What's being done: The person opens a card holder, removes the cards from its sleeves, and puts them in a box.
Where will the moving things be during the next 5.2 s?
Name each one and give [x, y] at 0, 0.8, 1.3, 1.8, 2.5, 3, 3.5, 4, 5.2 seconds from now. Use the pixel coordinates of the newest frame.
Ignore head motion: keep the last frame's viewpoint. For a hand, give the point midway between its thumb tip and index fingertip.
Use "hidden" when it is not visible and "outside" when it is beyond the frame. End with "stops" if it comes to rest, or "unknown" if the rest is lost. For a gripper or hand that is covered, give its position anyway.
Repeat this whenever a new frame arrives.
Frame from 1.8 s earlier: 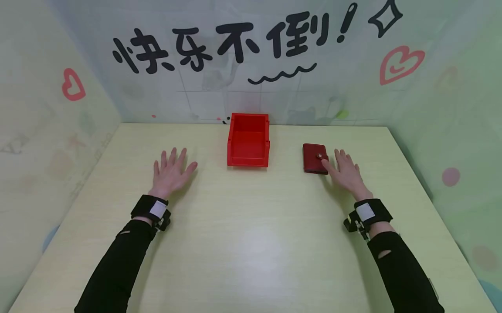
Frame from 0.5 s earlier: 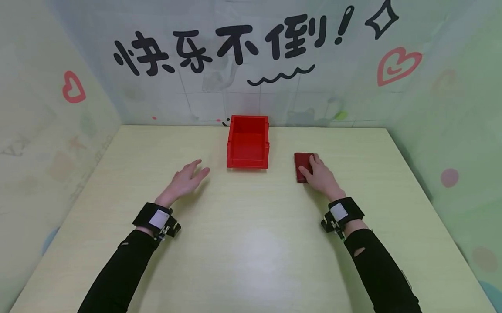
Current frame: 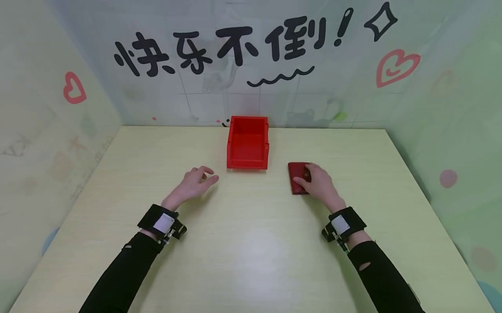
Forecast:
red card holder: [301, 178] [289, 190] [269, 195] [262, 202] stops
left hand: [214, 175] [236, 190] [246, 194] [248, 203] [248, 203] [249, 204] [248, 204] [249, 203] [257, 191]
right hand: [296, 171] [286, 187] [268, 193] [263, 200] [264, 200] [269, 200] [284, 197] [289, 199] [273, 200]

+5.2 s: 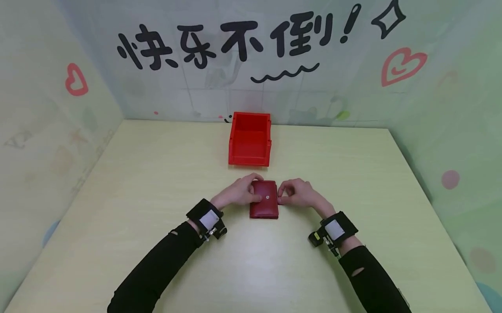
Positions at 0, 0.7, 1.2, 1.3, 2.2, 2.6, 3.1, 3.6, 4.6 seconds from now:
left hand: [259, 188] [262, 183] [257, 182] [255, 181] [240, 186] [238, 186] [247, 192] [253, 190] [253, 189]

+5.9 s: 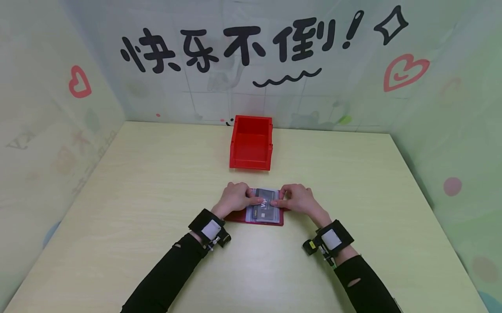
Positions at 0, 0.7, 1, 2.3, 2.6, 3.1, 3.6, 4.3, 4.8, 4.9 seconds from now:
black VIP card: [264, 205] [257, 206] [253, 204] [252, 154] [251, 147] [258, 150] [254, 144] [254, 149] [254, 153] [254, 153]
left hand: [254, 201] [248, 201] [247, 198] [245, 148] [245, 139] [253, 148] [257, 155] [258, 157] [252, 164] [252, 170]

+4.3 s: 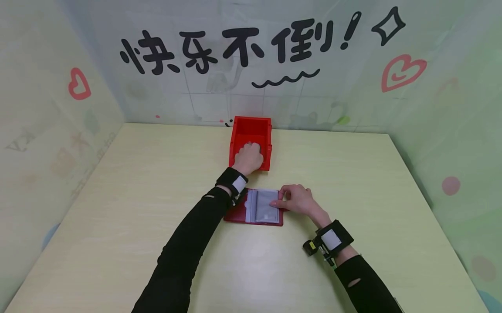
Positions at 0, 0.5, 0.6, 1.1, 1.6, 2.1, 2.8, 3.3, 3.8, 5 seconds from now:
left hand: [257, 157] [250, 164] [251, 170] [260, 197] [258, 194] [256, 188] [258, 185] [246, 185] [243, 189] [254, 195]

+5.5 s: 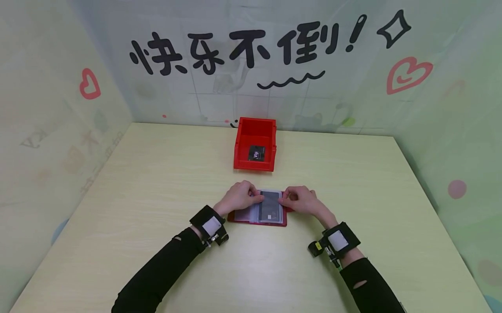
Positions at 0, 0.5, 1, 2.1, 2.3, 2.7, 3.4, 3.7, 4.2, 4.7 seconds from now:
plain black card: [270, 206] [269, 206] [268, 205] [264, 206] [260, 204] [250, 201] [247, 196] [248, 191] [250, 179] [251, 159]
left hand: [258, 197] [257, 198] [256, 198] [254, 200] [250, 198] [250, 192] [245, 186] [245, 181] [246, 170] [245, 154]

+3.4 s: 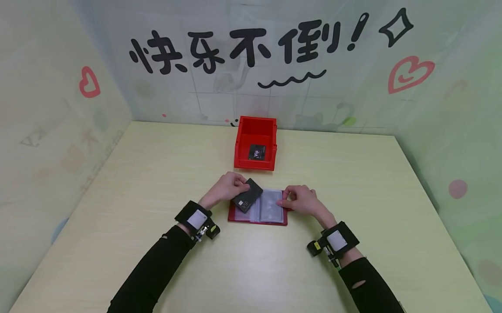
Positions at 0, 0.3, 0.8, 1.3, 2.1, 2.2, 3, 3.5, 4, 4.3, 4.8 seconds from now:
plain black card: [248, 196] [248, 191] [250, 179] [252, 159] [256, 143] [257, 143] [258, 148] [258, 151] stops
left hand: [246, 185] [245, 181] [247, 170] [246, 153] [249, 141] [249, 142] [257, 157] [259, 160] [258, 157] [261, 177] [262, 189]

